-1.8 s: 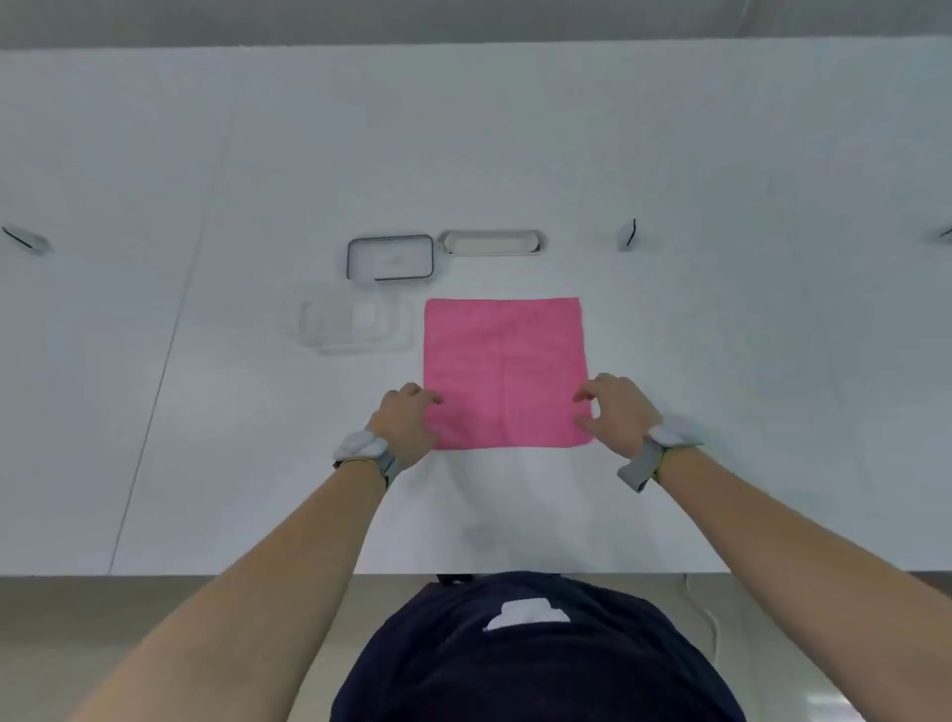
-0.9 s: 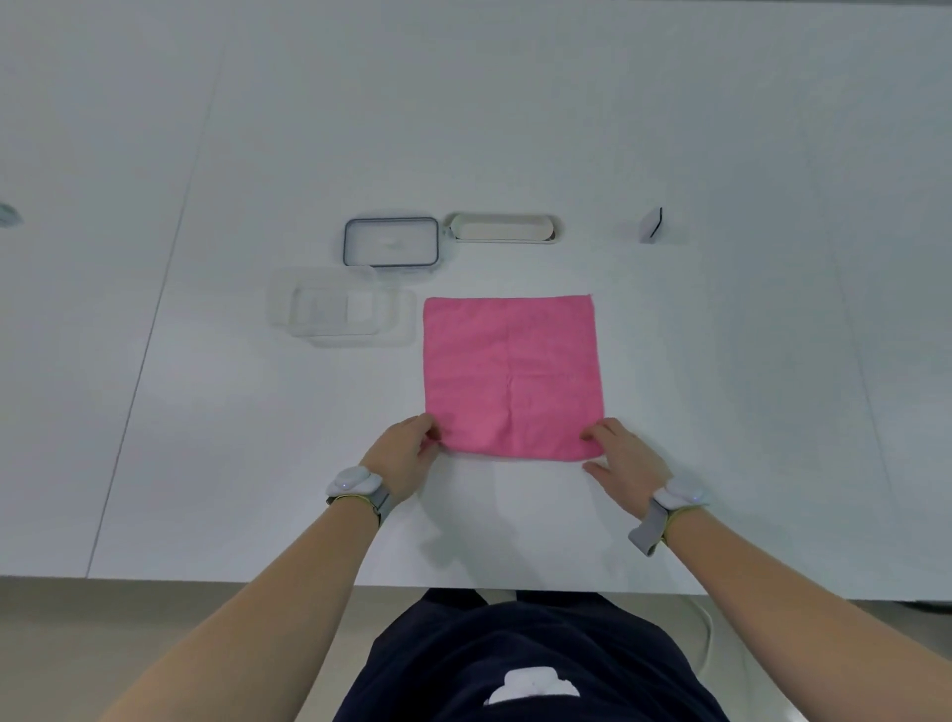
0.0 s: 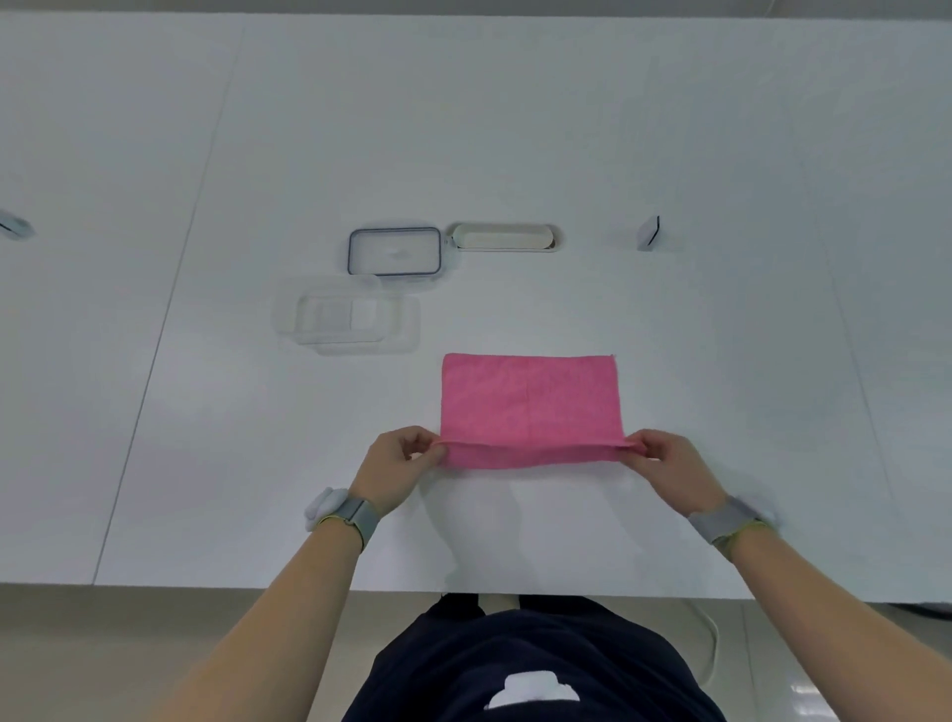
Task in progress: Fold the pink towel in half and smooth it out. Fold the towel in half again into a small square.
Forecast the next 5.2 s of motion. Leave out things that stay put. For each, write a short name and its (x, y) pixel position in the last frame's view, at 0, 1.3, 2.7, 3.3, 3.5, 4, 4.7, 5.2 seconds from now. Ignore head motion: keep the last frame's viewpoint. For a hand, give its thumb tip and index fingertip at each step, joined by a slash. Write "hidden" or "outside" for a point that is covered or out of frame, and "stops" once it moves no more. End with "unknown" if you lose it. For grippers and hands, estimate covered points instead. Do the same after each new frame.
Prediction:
pink towel: (531, 412) (540, 419) (538, 416) (536, 412) (536, 415) (517, 408) (513, 393) (509, 394)
left hand: (442, 449)/(443, 453) (449, 382)/(445, 390) (503, 426)/(487, 386) (545, 461)/(550, 447) (552, 488)/(549, 447) (523, 468)/(534, 439) (489, 397)/(488, 422) (471, 384)/(471, 410)
right hand: (619, 456)/(624, 463) (615, 394)/(623, 405) (570, 415)/(573, 377) (602, 403)/(613, 393) (610, 425)/(614, 423) (571, 437)/(566, 412) (556, 408)/(566, 414) (537, 390)/(550, 401)

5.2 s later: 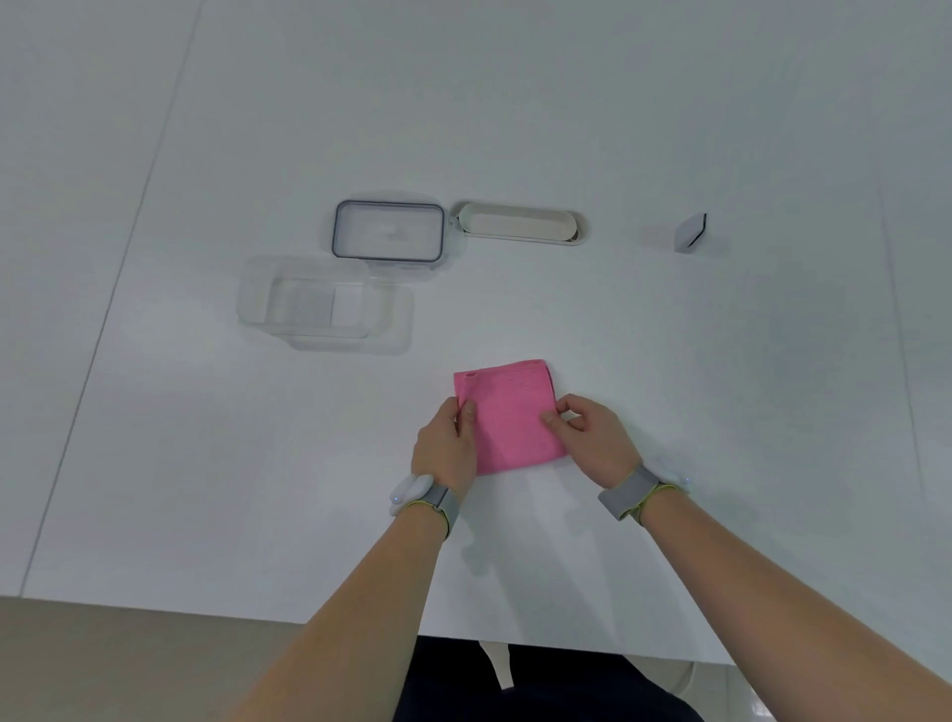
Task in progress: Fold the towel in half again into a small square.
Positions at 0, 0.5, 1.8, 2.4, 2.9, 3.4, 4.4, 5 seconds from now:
pink towel: (510, 415) (507, 422) (515, 440) (516, 439) (514, 438) (514, 434) (517, 411) (516, 411)
left hand: (467, 400)/(465, 429) (459, 399)/(457, 432) (464, 424)/(460, 426) (478, 420)/(461, 421) (459, 466)/(485, 440) (486, 493)/(483, 448) (477, 396)/(469, 407) (480, 425)/(491, 417)
right hand: (543, 413)/(558, 427) (539, 434)/(555, 443) (548, 448)/(555, 467) (555, 441)/(579, 448) (539, 467)/(536, 453) (547, 476)/(550, 476) (557, 409)/(568, 424) (535, 417)/(532, 414)

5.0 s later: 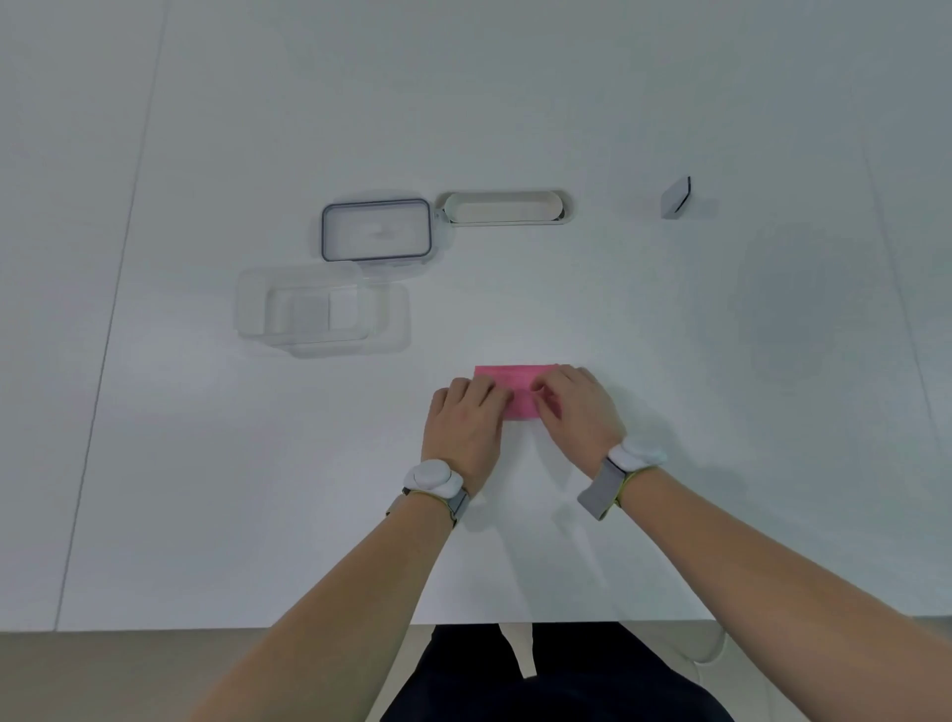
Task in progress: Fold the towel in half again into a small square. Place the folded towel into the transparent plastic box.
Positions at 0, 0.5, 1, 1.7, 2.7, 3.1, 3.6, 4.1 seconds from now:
transparent plastic box: (305, 304) (305, 304) (305, 304) (305, 304) (308, 307) (323, 311) (439, 306) (504, 309)
left hand: (487, 412)/(498, 402) (480, 408)/(491, 392) (478, 405)/(493, 368) (472, 394)/(487, 385) (227, 305)/(217, 290) (238, 320)/(244, 310) (363, 311)/(364, 298) (435, 312)/(434, 298)
right hand: (541, 398)/(538, 395) (557, 397)/(546, 387) (554, 403)/(543, 384) (544, 393)/(532, 383) (352, 295)/(370, 290) (369, 314)/(374, 305) (500, 312)/(498, 300) (574, 310)/(566, 296)

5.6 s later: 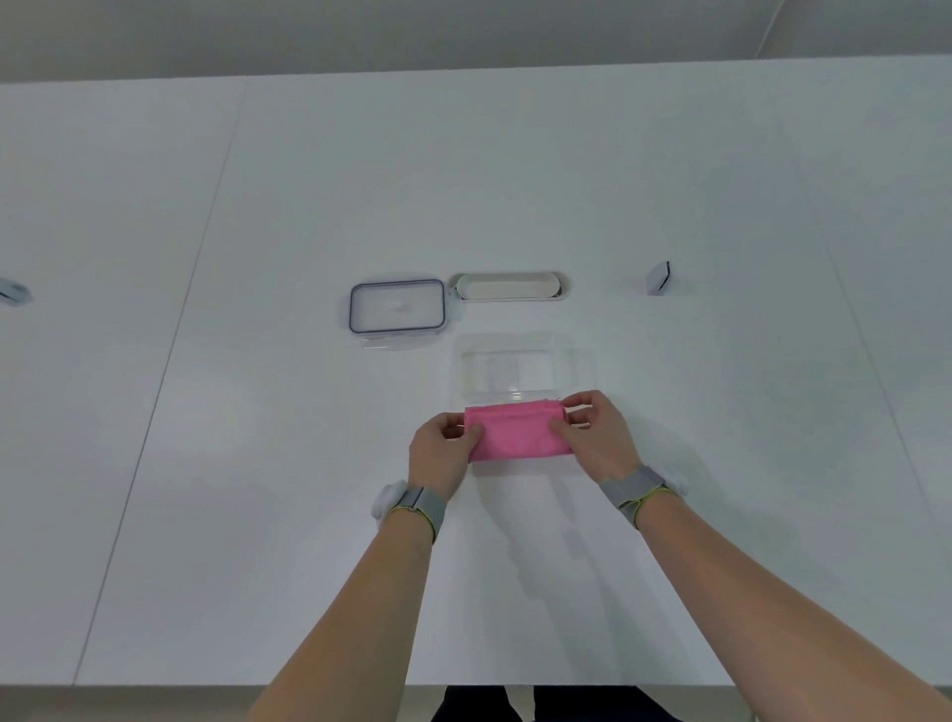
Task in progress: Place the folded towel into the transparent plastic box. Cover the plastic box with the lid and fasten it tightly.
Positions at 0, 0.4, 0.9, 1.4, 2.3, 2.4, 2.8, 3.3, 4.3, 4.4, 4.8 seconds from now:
pink towel: (516, 430) (507, 370) (509, 380) (507, 382) (515, 389) stops
clear lid with blue rim: (397, 307) (397, 307) (397, 307) (397, 307) (397, 307) (397, 307) (397, 305) (410, 312) (520, 368) (521, 373) (523, 375)
left hand: (478, 426)/(471, 423) (466, 359)/(461, 360) (466, 369)/(468, 362) (453, 374)/(460, 378) (363, 320)/(347, 314) (349, 318)/(332, 311) (345, 318)/(332, 310) (345, 322)/(345, 319) (458, 381)/(447, 376) (458, 385)/(448, 381) (461, 388)/(453, 385)
right hand: (554, 423)/(564, 408) (550, 358)/(555, 350) (547, 360)/(537, 361) (549, 366)/(542, 372) (484, 300)/(488, 295) (469, 300)/(478, 295) (455, 300)/(456, 311) (467, 303)/(472, 290) (575, 360)/(586, 339) (576, 364)/(587, 343) (576, 369)/(587, 351)

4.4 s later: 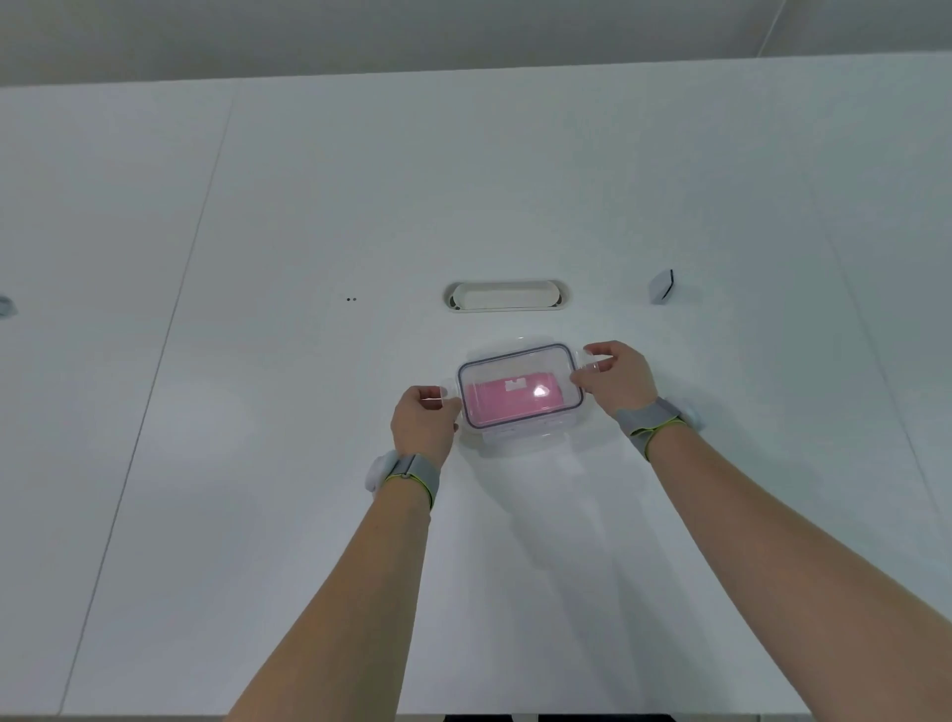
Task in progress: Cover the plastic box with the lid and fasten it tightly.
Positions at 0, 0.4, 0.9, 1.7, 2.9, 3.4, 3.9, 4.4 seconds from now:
pink towel: (515, 397) (515, 397) (515, 397) (515, 397) (515, 397) (514, 398) (509, 350) (509, 337)
transparent plastic box: (516, 396) (516, 396) (516, 396) (516, 396) (516, 396) (515, 394) (509, 345) (510, 332)
clear lid with blue rim: (519, 386) (522, 388) (515, 387) (516, 385) (516, 386) (515, 385) (509, 333) (509, 317)
left hand: (453, 400)/(443, 395) (457, 402)/(449, 399) (457, 387)/(435, 381) (458, 384)/(456, 383) (509, 437)/(496, 339) (469, 393)/(453, 386) (463, 342)/(451, 337) (462, 321)/(448, 319)
right hand: (577, 377)/(587, 354) (577, 382)/(588, 362) (571, 384)/(592, 368) (569, 388)/(572, 392) (528, 434)/(537, 341) (574, 397)/(579, 393) (566, 343)/(569, 339) (566, 324)/(572, 323)

